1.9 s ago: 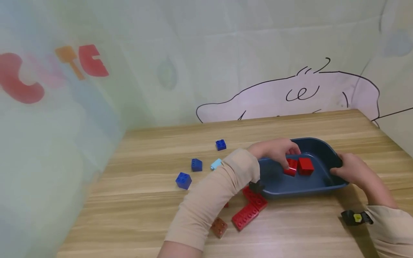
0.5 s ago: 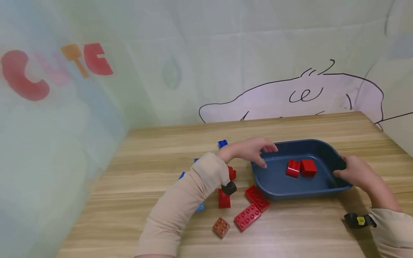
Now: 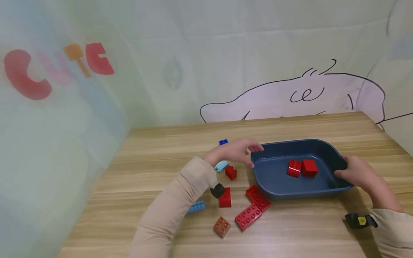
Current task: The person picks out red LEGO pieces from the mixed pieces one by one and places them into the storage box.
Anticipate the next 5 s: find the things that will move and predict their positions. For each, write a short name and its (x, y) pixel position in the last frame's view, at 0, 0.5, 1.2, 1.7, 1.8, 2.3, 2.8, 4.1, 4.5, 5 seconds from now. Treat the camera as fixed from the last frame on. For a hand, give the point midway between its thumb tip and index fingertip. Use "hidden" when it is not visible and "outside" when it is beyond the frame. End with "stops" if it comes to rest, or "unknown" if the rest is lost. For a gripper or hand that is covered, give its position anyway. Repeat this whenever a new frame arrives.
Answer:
small red LEGO brick: (231, 172) (231, 172) (231, 172) (231, 172) (231, 172) (231, 171) (234, 172) (235, 170) (236, 165) (240, 157)
left hand: (250, 157) (238, 161) (231, 167) (226, 170) (226, 170) (228, 170) (229, 172) (226, 169) (227, 164) (231, 156)

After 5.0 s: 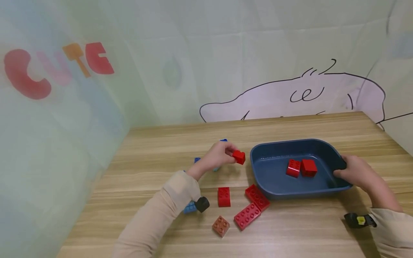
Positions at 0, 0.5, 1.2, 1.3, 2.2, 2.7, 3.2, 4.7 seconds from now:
small red LEGO brick: (239, 157) (248, 153) (258, 151) (261, 152) (275, 174) (278, 183) (275, 185) (275, 185)
left hand: (230, 156) (239, 152) (249, 151) (250, 151) (267, 171) (268, 179) (266, 181) (237, 169)

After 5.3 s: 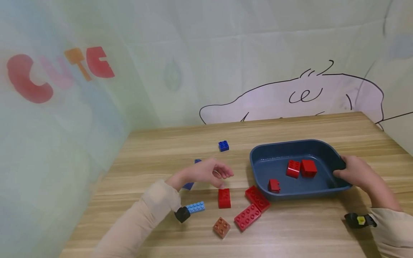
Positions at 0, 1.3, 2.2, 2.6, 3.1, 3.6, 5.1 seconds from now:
red curved LEGO brick: (224, 199) (224, 198) (224, 188) (227, 178) (236, 168) (243, 159) (270, 155)
left hand: (221, 180) (218, 197) (219, 186) (221, 177) (229, 167) (236, 159) (264, 155)

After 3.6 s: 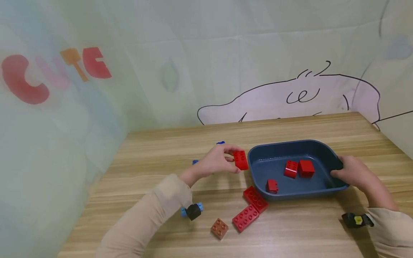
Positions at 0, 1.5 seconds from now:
red curved LEGO brick: (240, 160) (268, 156)
left hand: (233, 160) (261, 156)

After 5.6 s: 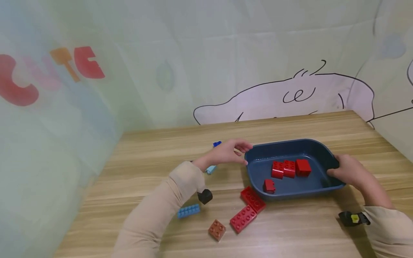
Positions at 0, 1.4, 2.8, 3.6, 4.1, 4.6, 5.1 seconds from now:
red 2x4 LEGO brick: (252, 200) (252, 200) (253, 201) (250, 198) (246, 195) (246, 194) (250, 191)
left hand: (242, 155) (235, 189) (240, 194) (237, 192) (233, 189) (232, 186) (235, 184)

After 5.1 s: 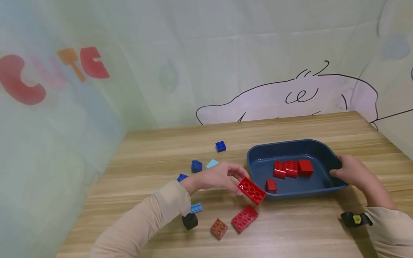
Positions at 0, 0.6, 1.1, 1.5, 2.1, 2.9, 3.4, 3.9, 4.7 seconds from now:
red 2x4 LEGO brick: (252, 191) (257, 188) (266, 185) (275, 184) (283, 180) (294, 180) (300, 176) (303, 179) (302, 183)
left hand: (237, 183) (243, 181) (251, 178) (258, 177) (266, 172) (277, 174) (282, 170) (287, 172) (286, 179)

